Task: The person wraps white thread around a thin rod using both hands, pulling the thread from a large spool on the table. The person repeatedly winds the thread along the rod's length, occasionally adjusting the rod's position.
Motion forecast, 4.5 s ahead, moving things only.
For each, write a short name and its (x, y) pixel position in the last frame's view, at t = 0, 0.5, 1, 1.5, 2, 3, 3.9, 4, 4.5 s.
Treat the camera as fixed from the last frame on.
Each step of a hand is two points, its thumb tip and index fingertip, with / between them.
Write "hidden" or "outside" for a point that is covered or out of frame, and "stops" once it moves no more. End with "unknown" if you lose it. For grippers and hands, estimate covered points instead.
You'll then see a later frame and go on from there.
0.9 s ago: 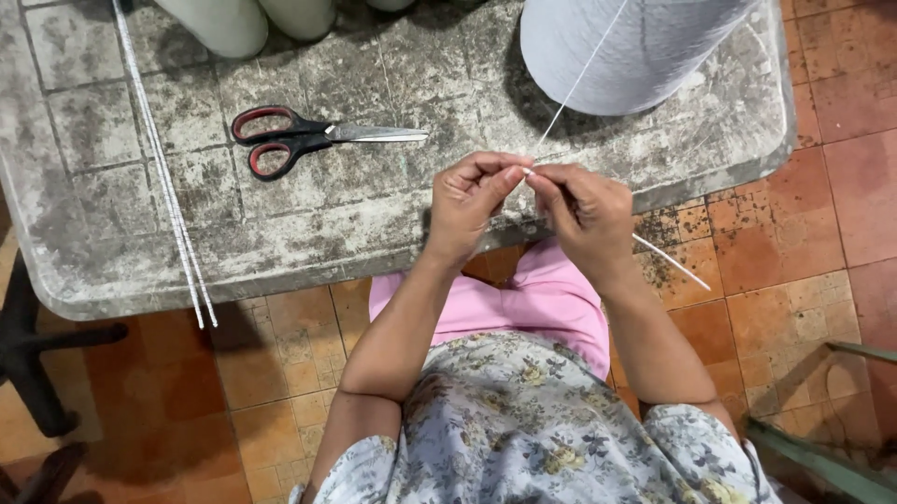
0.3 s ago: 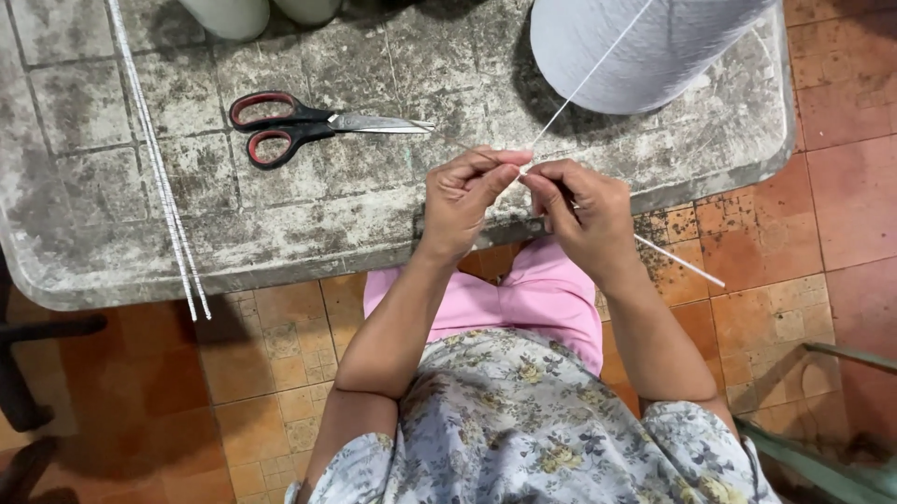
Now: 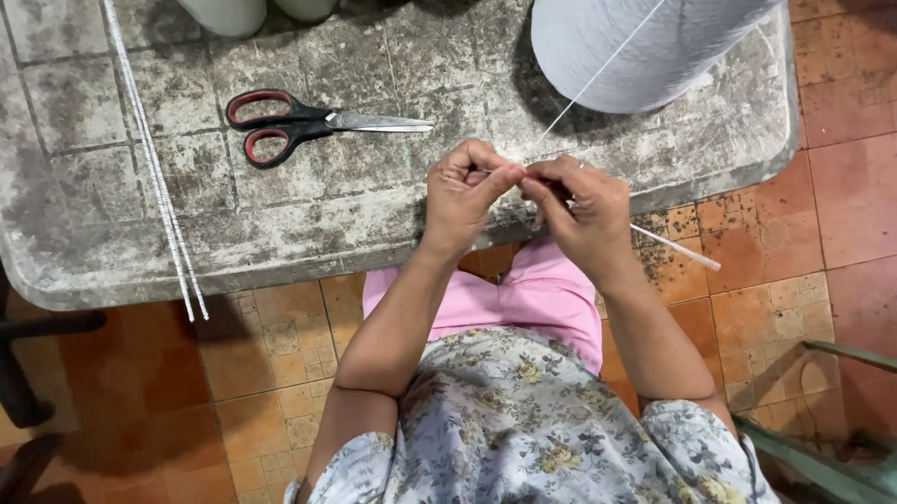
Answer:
thin rod partly wrapped in white thread: (533, 174) (552, 180) (573, 187) (597, 195) (525, 177) (526, 190) (521, 187) stops
white thread strand: (572, 104) (570, 111) (660, 147) (468, 142) (417, 111) stops
left hand: (530, 164)/(520, 161) (534, 172)/(534, 169) (478, 97)/(481, 88) (605, 249)/(593, 137) (512, 186)/(516, 179) (512, 172)/(507, 163) stops
right hand: (524, 178)/(526, 176) (736, 138)/(726, 152) unknown

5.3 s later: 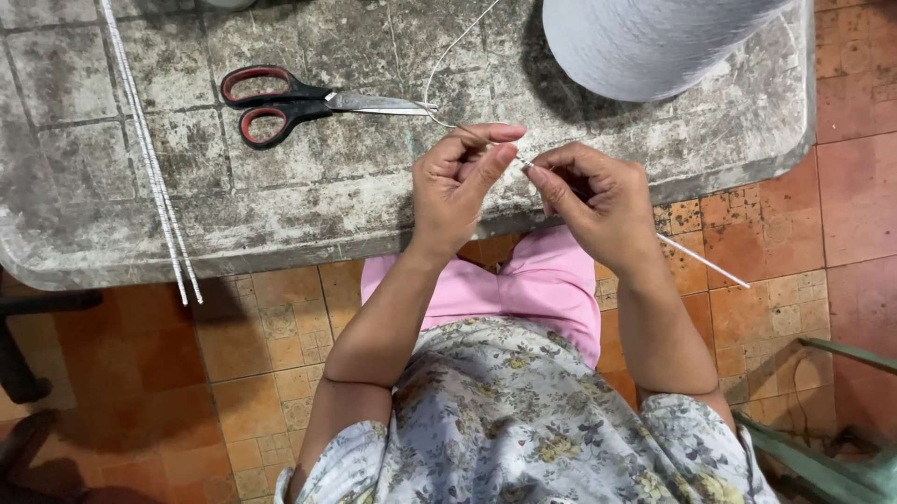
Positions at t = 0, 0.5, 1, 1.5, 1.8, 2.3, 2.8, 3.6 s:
thin rod partly wrapped in white thread: (527, 164) (538, 146) (575, 150) (576, 148) (573, 150) (565, 175) (734, 199) (791, 176)
white thread strand: (429, 84) (427, 92) (472, 133) (454, 45) (476, 137) (429, 103) (435, 105) (463, 107)
left hand: (519, 145)/(523, 129) (524, 154)/(530, 143) (468, 109)/(458, 54) (507, 130)/(513, 111) (483, 116)/(458, 59) (541, 172)/(550, 178) (555, 207)/(545, 227) (561, 222)/(557, 245)
right hand: (531, 170)/(526, 176) (532, 152)/(530, 146) (572, 153)/(584, 144) (576, 151)/(587, 145) (578, 155)/(582, 152) (567, 181)/(576, 176) (585, 193)/(586, 196) (621, 155)/(621, 151)

